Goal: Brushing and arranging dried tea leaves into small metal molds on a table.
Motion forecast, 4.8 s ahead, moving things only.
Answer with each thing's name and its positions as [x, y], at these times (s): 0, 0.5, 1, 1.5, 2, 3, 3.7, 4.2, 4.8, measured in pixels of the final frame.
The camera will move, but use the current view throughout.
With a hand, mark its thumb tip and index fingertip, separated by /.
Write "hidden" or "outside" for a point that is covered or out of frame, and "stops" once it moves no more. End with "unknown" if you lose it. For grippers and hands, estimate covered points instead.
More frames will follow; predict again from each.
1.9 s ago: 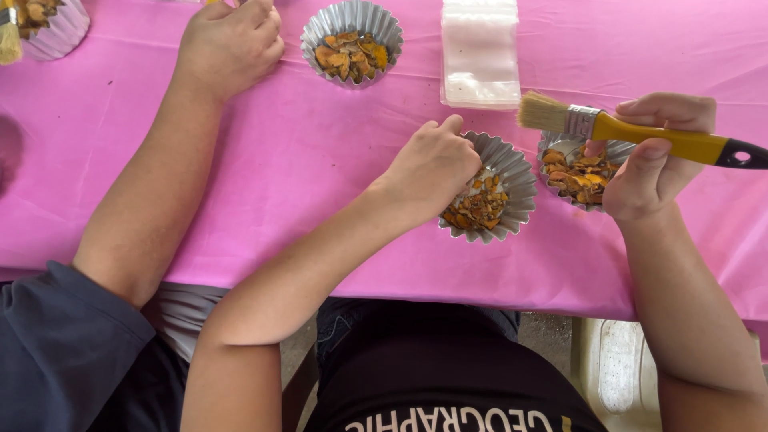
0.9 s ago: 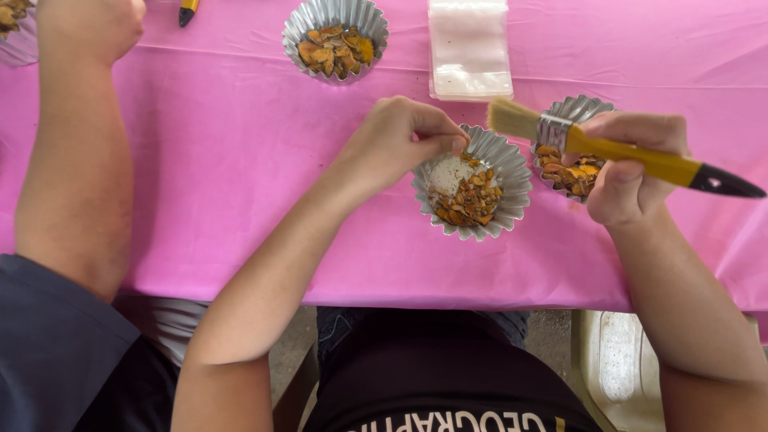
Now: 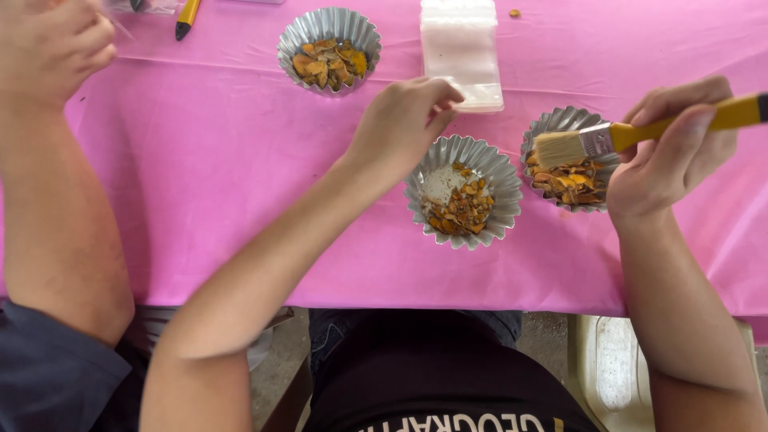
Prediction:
yellow-handled paintbrush: [658, 130] [669, 153] [642, 155] [621, 158] [560, 181] [577, 181] [627, 131] [599, 126] [583, 131]
small orange dried slice: [514, 13] hidden hidden hidden hidden [463, 163] hidden hidden hidden
left hand: [454, 114]/[460, 103] [496, 20]/[511, 29] [504, 2]/[527, 11] [477, 135]/[473, 132] [449, 156]/[452, 145] [458, 161]/[459, 145] [462, 160]/[479, 182] [472, 178]/[479, 198] [468, 182]/[471, 204]
right hand: [703, 106]/[656, 110] [690, 145]/[639, 148] [660, 146]/[617, 143] [632, 173]/[614, 147] [562, 198]/[538, 172] [574, 177]/[546, 175] [671, 115]/[622, 114] [604, 116]/[573, 117] [588, 123]/[559, 122]

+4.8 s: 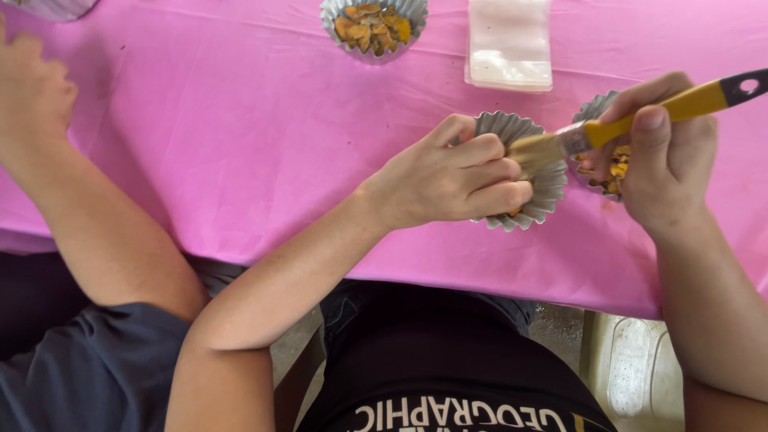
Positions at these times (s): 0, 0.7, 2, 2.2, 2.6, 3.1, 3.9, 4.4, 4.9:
yellow-handled paintbrush: [642, 120] [636, 116] [687, 114] [643, 106] [661, 119] [676, 115] [660, 122] outside outside
left hand: [514, 164]/[515, 186] [511, 164]/[509, 192] [522, 173]/[514, 198] [527, 181]/[516, 205] [529, 176]/[517, 201] [522, 167]/[512, 194] [519, 164]/[506, 192] [593, 144]/[623, 142] [526, 129]/[552, 124]
right hand: [651, 110]/[614, 110] [638, 105]/[606, 109] [740, 89]/[681, 101] [650, 89]/[614, 101] [678, 107]/[631, 103] [721, 89]/[662, 106] [690, 99]/[632, 116] outside outside

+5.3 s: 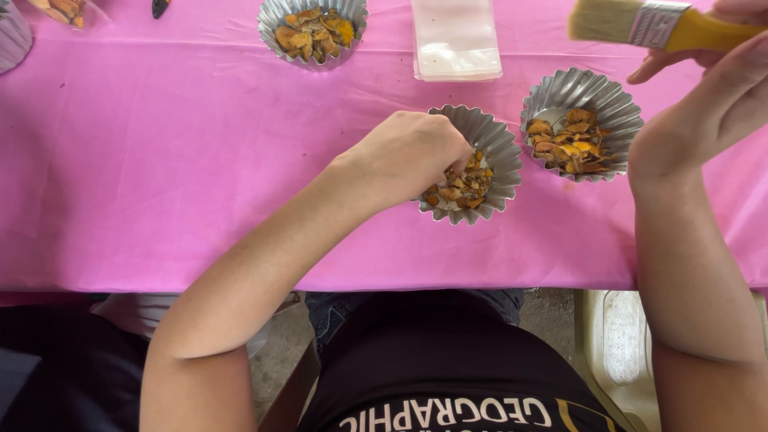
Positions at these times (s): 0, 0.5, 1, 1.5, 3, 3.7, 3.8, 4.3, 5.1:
yellow-handled paintbrush: [726, 35] [651, 122] [578, 143] [623, 119] [640, 99] [646, 93] [618, 94] [641, 79] [624, 135]
left hand: [408, 171]/[424, 175] [447, 165]/[464, 156] [458, 135]/[464, 127] [457, 124]/[472, 99] [473, 127]/[482, 102] [463, 125]/[477, 94] [463, 122]/[473, 93] [465, 124]/[480, 89] [461, 132]/[475, 97]
right hand: outside/[714, 19] [662, 142]/[638, 90] [577, 143]/[550, 120] [632, 124]/[603, 96] [685, 91]/[631, 83] [690, 94]/[638, 77] [644, 91]/[606, 76] [652, 83]/[626, 56] [656, 151]/[628, 114]

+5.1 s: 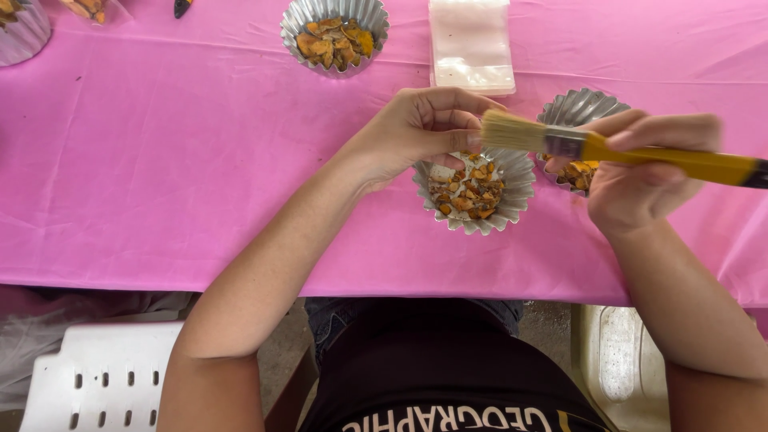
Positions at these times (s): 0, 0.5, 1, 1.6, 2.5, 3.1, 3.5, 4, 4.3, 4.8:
yellow-handled paintbrush: [642, 155] [647, 138] [613, 125] [602, 124] [615, 133] [608, 109] [621, 120] [595, 148] [624, 146] [603, 130]
small brown dried slice: [492, 129] [491, 135] [482, 95] [480, 96] [477, 97] [490, 102] [491, 104] hidden hidden hidden
left hand: [480, 145]/[494, 112] [484, 134]/[481, 134] [470, 104]/[474, 77] [471, 99]/[467, 71] [473, 106]/[463, 51] [479, 107]/[469, 48] stops
right hand: [673, 172]/[645, 135] [662, 166]/[637, 121] [615, 134]/[597, 107] [604, 128]/[584, 107] [621, 144]/[604, 116] [604, 106]/[595, 91] [619, 122]/[608, 105] [593, 158]/[575, 132] [630, 160]/[614, 131] [598, 125]/[585, 112]

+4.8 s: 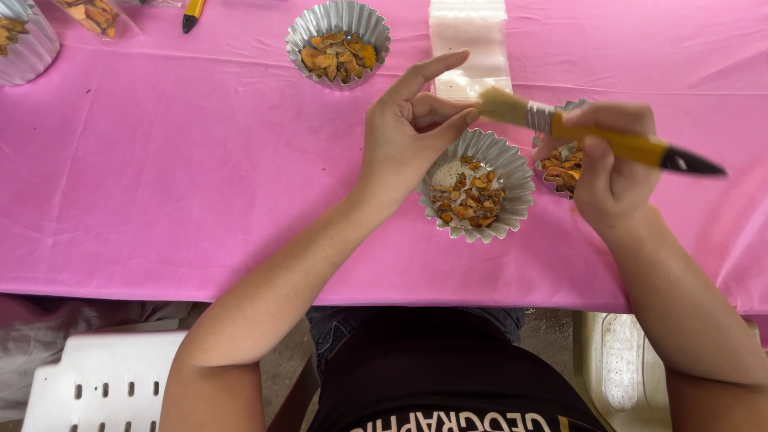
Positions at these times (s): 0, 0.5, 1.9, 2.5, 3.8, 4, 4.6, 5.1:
yellow-handled paintbrush: [598, 136] [734, 73] [625, 170] [640, 124] [614, 150] [589, 157] [604, 162] [619, 142]
left hand: [477, 114]/[462, 57] [581, 134]/[579, 134] [468, 153]/[467, 153] [468, 155]/[473, 150] [474, 154]/[469, 90] [468, 151]/[466, 86] [475, 157]/[472, 86] [472, 156]/[478, 97]
right hand: [593, 131]/[580, 119] outside/[717, 60] [659, 191]/[625, 153] [682, 119]/[634, 110] [612, 149]/[584, 132] [589, 161]/[565, 139] [611, 173]/[582, 143] [624, 137]/[587, 125]

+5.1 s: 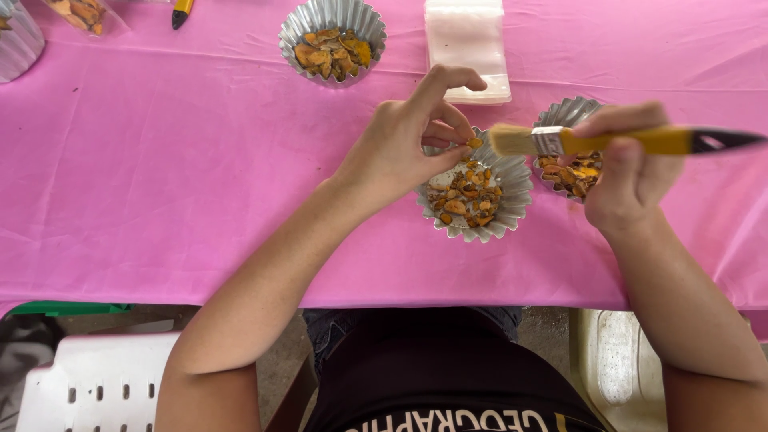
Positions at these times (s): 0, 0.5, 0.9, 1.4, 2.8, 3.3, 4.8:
yellow-handled paintbrush: [618, 142] [595, 153] [577, 153] [621, 159] [763, 107] [743, 97] [663, 130]
small orange dried slice: [474, 143] [469, 143] [469, 140] [476, 141] [548, 151] hidden hidden
left hand: [470, 156]/[476, 96] [469, 157]/[474, 95] [467, 151]/[469, 91] [470, 155]/[473, 94] [533, 153]/[571, 91] [449, 167]/[465, 171] [430, 183]/[446, 189]
right hand: [623, 136]/[586, 125] [593, 151]/[565, 144] [580, 152]/[557, 142] [632, 170]/[603, 147] outside/[751, 92] outside/[737, 79] [706, 140]/[651, 110]

